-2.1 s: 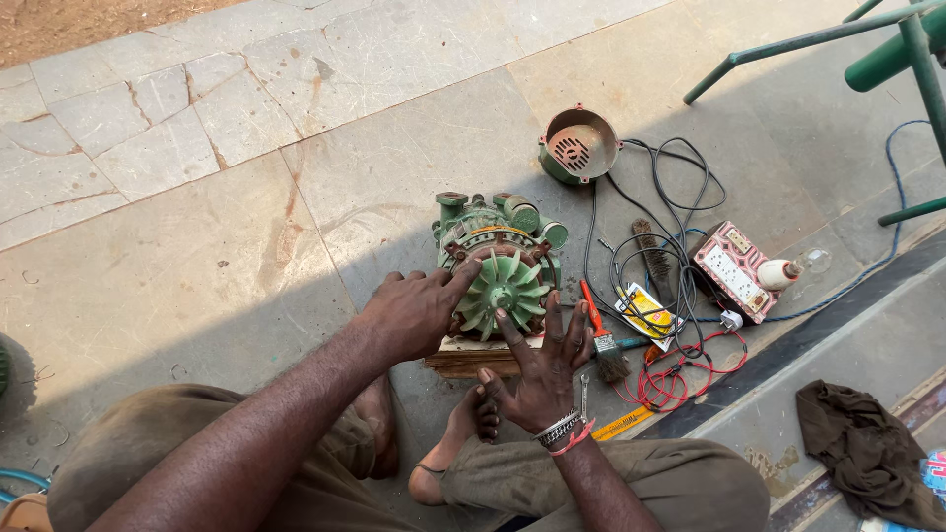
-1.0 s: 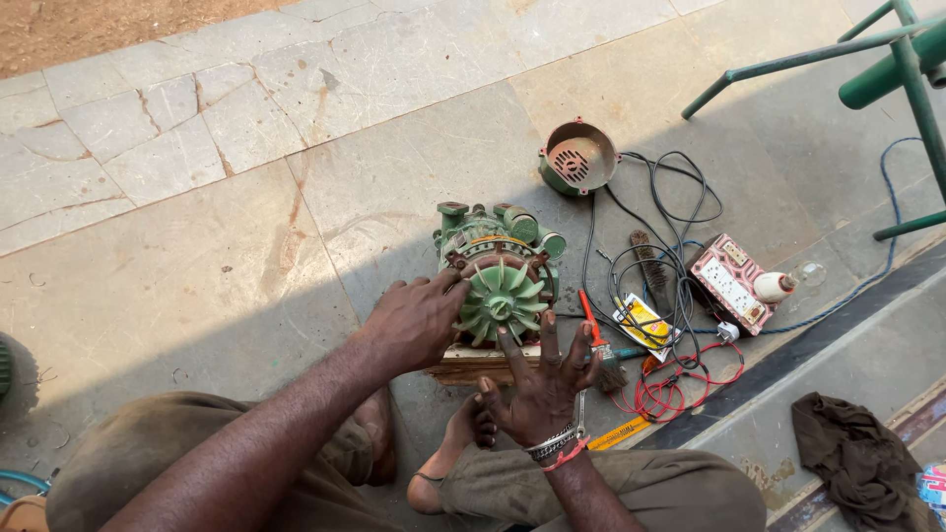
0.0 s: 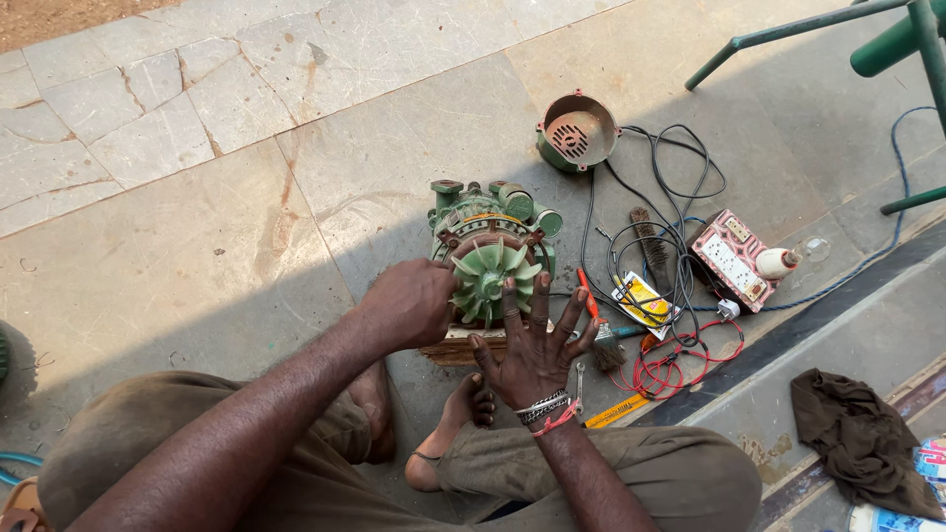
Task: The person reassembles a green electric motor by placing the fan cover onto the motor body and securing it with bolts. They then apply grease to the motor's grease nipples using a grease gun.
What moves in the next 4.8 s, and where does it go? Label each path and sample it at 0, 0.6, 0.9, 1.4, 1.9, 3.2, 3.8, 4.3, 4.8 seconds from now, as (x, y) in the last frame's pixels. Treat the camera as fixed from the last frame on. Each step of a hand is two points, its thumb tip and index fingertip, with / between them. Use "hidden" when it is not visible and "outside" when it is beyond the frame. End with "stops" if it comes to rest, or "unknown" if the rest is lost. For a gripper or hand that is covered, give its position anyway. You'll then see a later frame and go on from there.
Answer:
green slotted fan cover: (576, 133) (576, 133) (576, 133) (576, 133) (576, 133) (576, 133) (576, 133) (576, 132) (626, 177)
left hand: (445, 304)/(440, 305) (446, 292)/(463, 249) (437, 322)/(431, 322) (447, 296)/(442, 283) (426, 330)/(419, 330) (417, 350)/(406, 339) (423, 446)/(441, 391) (423, 363)/(421, 333) (498, 367)/(509, 328)
right hand: (479, 341)/(512, 288) (473, 344)/(503, 287) (477, 335)/(502, 284) (479, 343)/(501, 302) (468, 363)/(527, 306) (585, 327)/(544, 299) (564, 316)/(580, 292) (540, 194)/(556, 158) (662, 187)/(699, 167)

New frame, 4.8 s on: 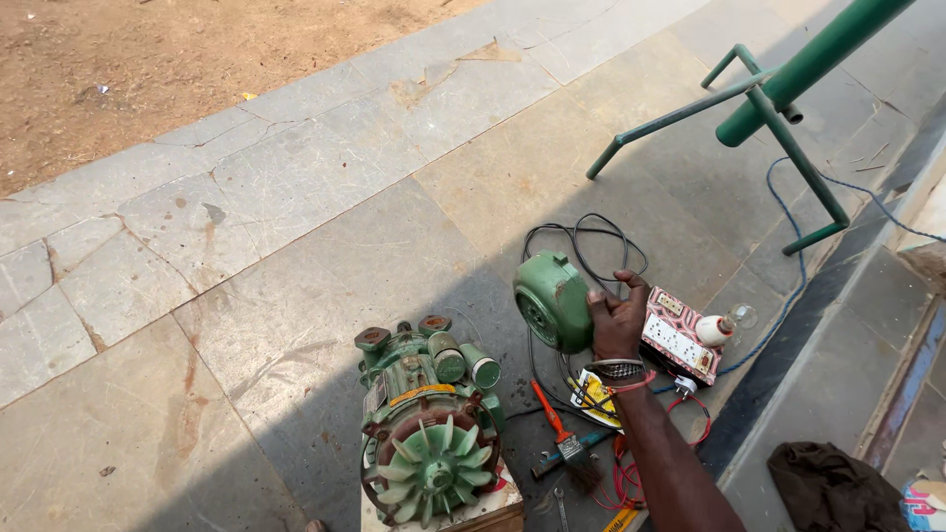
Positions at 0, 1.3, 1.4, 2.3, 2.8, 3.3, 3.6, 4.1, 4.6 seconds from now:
green slotted fan cover: (554, 301) outside outside outside outside outside outside outside outside
orange-handled paintbrush: (563, 436) (563, 436) (563, 436) (549, 412) outside outside outside outside outside
left hand: (471, 519)/(475, 463) outside/(552, 522) outside/(531, 513) outside outside outside outside outside/(487, 514) outside/(492, 521)
right hand: (591, 287)/(620, 262) outside outside (542, 430)/(554, 409) outside outside outside outside outside

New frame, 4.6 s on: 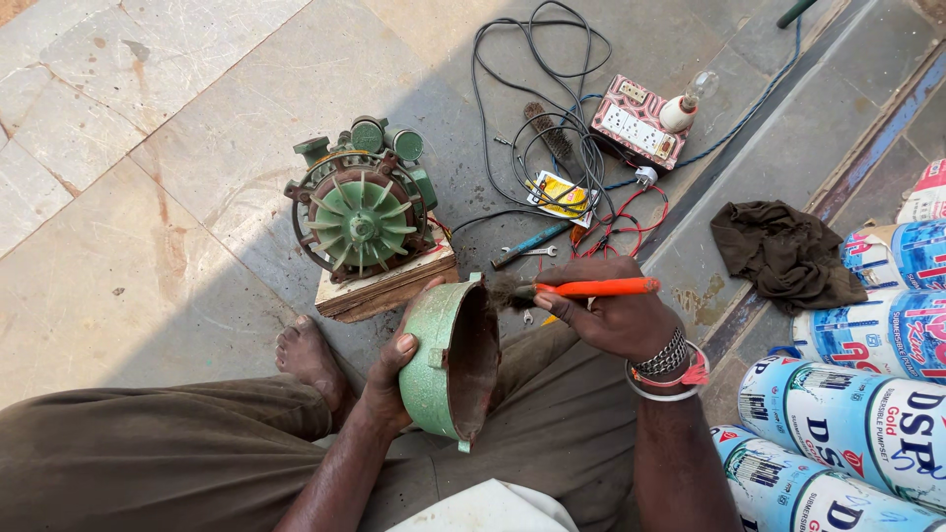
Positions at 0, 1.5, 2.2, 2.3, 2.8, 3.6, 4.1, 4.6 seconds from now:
green slotted fan cover: (449, 362) (453, 332) (431, 290) (453, 242) (433, 254) (419, 279) (391, 263) (394, 264)
orange-handled paintbrush: (573, 290) (558, 233) (550, 272) stops
left hand: (406, 342)/(440, 283) (401, 296)/(453, 280) (341, 276)/(402, 249) (333, 260)/(346, 222) (328, 235)/(369, 210) (316, 255)/(387, 231) (260, 265)/(353, 224) (300, 211)/(327, 203)
right hand: (535, 305)/(534, 287) (536, 236)/(541, 243) (528, 325)/(491, 283) (579, 226)/(533, 200) (522, 212)/(482, 201) (494, 231)/(476, 166) (399, 315)/(457, 233) (407, 313)/(483, 228)

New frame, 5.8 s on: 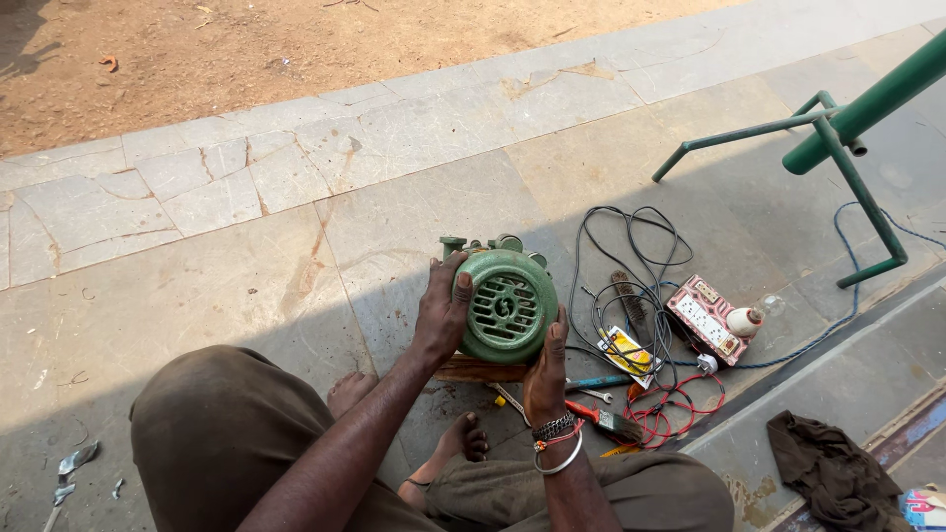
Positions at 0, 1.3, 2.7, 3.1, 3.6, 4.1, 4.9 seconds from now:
green slotted fan cover: (506, 306) (493, 303) (489, 306) (489, 305) (487, 306) stops
left hand: (465, 276)/(464, 253) (457, 294)/(452, 260) (461, 327)/(438, 282) (460, 326)/(437, 281) (458, 325)/(435, 279) (458, 323)/(435, 279) (492, 336)/(485, 285)
right hand: (559, 324)/(556, 296) (556, 333)/(544, 295) (533, 348)/(540, 303) (530, 347)/(538, 304) (524, 346)/(538, 303) (519, 337)/(535, 299) (618, 361)/(620, 356)

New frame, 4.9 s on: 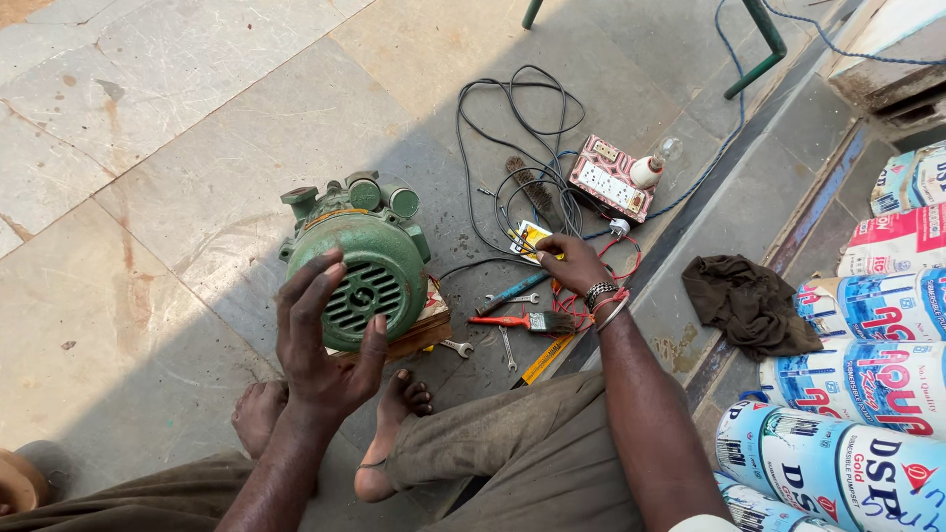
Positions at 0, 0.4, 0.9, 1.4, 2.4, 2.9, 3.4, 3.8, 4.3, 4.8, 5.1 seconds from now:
yellow and white grease pouch: (534, 242) (544, 248) (542, 250) (542, 250) (542, 250) (532, 250) (537, 233) (486, 394) (493, 455) (495, 463) (491, 452)
left hand: (379, 315)/(341, 268) (452, 455)/(466, 428) (438, 485)/(451, 457) (428, 469)/(450, 437) (447, 454)/(466, 421) (447, 451)/(468, 414) (468, 429)/(488, 367) (480, 396)/(460, 359) (284, 401)/(281, 373) (286, 402)/(278, 383) (287, 411)/(278, 383)
right hand: (536, 254)/(537, 246) (527, 280)/(521, 266) (532, 236)/(531, 220) (561, 262)/(570, 251) (567, 235)/(594, 217) (519, 264)/(533, 251) (560, 253)/(564, 251) (522, 341)/(504, 339) (530, 255)/(524, 250) (524, 236)/(522, 228) (516, 235)/(515, 232)

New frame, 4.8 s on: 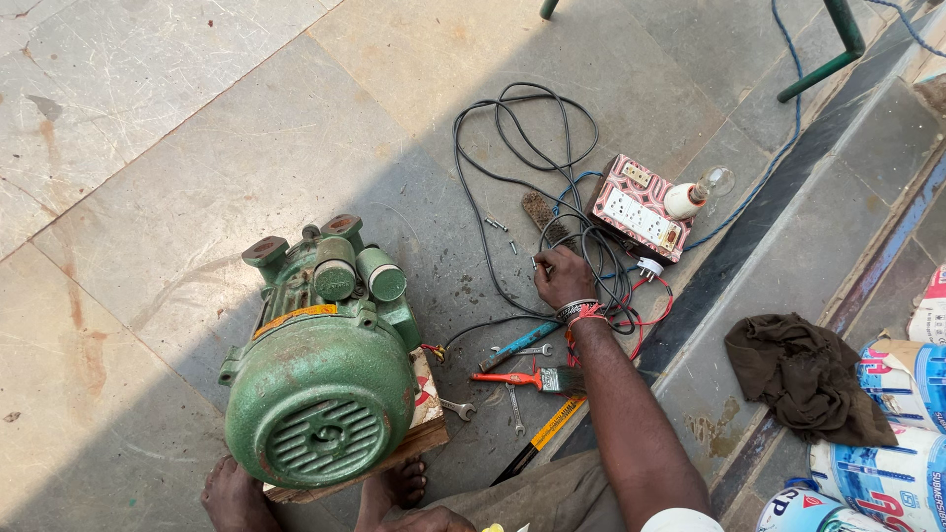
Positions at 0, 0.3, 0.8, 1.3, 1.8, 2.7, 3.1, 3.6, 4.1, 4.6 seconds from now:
yellow and white grease pouch: (500, 528) (495, 528) (485, 530) outside outside (399, 521) (401, 507) (400, 506) (271, 518) (325, 519)
small steel bolt: (535, 262) (528, 256) (515, 245) (538, 371) (458, 428) (475, 455) (457, 483) (454, 471) (437, 344) (397, 315)
left hand: (271, 455)/(262, 434) (273, 463)/(263, 432) outside/(464, 509) (427, 518)/(432, 498) outside/(448, 486) (406, 494)/(409, 456) (403, 492)/(410, 460) (396, 490)/(406, 455) (282, 482)/(300, 439) (330, 512)/(335, 498)
right hand: (538, 266)/(535, 256) (528, 262)/(527, 256) (514, 244)/(515, 232) (548, 372)/(534, 362) (471, 411)/(465, 397) (492, 437)/(487, 413) (467, 458)/(470, 439) (468, 453)/(468, 435) (452, 330)/(457, 318) (432, 311)/(428, 301)

